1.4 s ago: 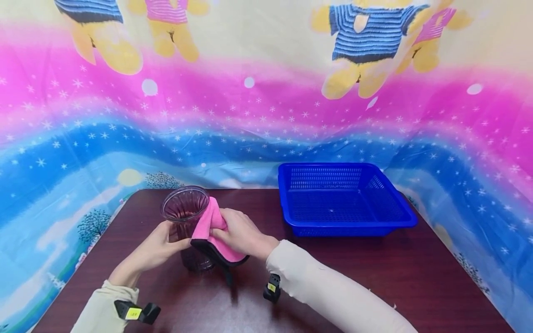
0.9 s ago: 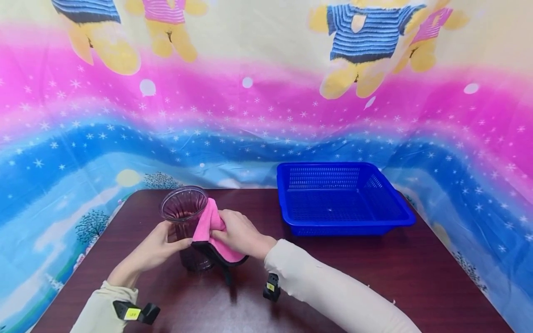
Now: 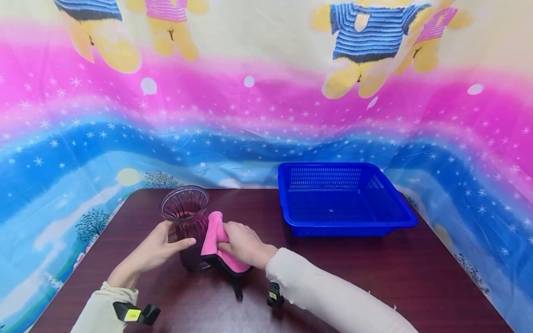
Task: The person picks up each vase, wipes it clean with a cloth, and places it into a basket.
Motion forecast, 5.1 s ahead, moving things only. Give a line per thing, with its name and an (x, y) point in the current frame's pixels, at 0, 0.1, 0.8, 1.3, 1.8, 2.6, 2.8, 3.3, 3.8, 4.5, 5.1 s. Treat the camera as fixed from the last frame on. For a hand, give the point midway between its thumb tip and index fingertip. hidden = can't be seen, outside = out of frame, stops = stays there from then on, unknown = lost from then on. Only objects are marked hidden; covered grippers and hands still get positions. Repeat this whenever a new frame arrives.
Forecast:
pink cloth with black trim: (222, 245) (223, 247) (228, 257) (228, 257) (228, 257) (225, 251) (223, 247) (217, 235) (213, 229) (213, 229) (215, 233)
right hand: (221, 243) (223, 246) (230, 257) (232, 258) (230, 258) (225, 249) (222, 244) (217, 231) (216, 226) (215, 225) (215, 231)

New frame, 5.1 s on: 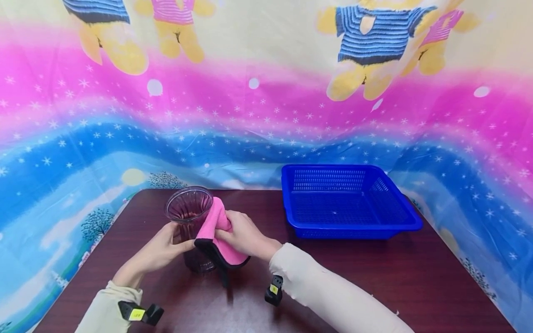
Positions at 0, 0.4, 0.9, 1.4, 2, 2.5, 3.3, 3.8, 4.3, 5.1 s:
pink cloth with black trim: (219, 234) (223, 240) (227, 247) (230, 255) (231, 257) (231, 258) (232, 255) (226, 243) (220, 232) (219, 229)
right hand: (219, 231) (222, 237) (227, 246) (231, 254) (235, 256) (235, 258) (231, 254) (224, 238) (219, 228) (218, 226)

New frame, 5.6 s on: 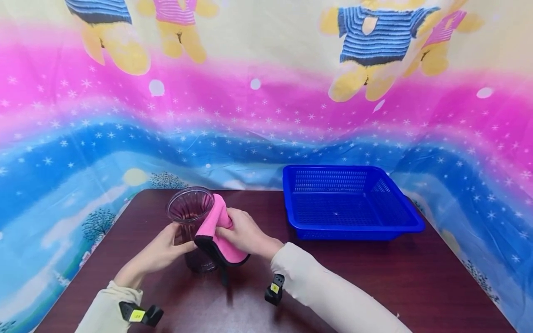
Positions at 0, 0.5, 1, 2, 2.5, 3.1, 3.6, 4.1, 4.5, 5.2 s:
pink cloth with black trim: (219, 231) (222, 237) (227, 245) (232, 255) stops
right hand: (219, 228) (222, 235) (226, 244) (234, 256) stops

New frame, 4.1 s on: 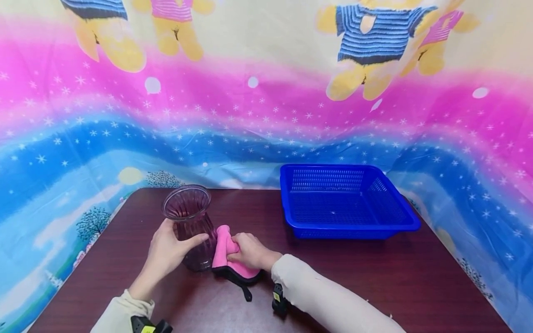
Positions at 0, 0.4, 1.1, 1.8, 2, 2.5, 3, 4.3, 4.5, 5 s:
pink cloth with black trim: (230, 256) (230, 256) (229, 257) (230, 256) (229, 254) (224, 243) (218, 228) (221, 240) (223, 244) (227, 253)
right hand: (231, 257) (230, 256) (229, 255) (228, 253) (227, 250) (222, 237) (216, 224) (222, 240) (225, 245) (230, 254)

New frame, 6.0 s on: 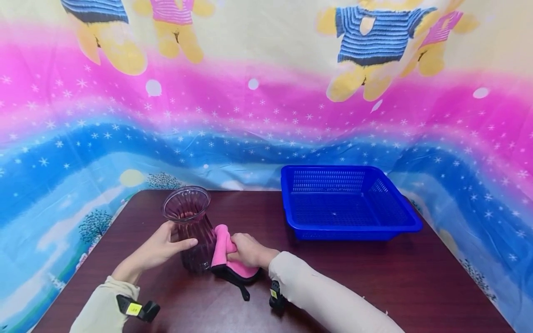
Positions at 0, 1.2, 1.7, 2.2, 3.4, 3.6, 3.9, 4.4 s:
pink cloth with black trim: (229, 256) (226, 246) (221, 236) (216, 228) (218, 235) (220, 239) (223, 245) (227, 253)
right hand: (231, 257) (224, 244) (219, 234) (216, 224) (220, 235) (222, 238) (226, 245) (231, 253)

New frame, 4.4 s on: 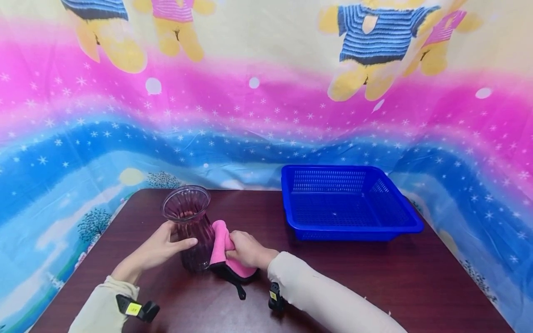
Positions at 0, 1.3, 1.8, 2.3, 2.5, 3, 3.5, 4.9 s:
pink cloth with black trim: (227, 253) (230, 254) (225, 246) (219, 230) (218, 228) (218, 231) (222, 238) (229, 254)
right hand: (231, 253) (231, 255) (223, 242) (217, 219) (215, 220) (216, 226) (220, 234) (232, 255)

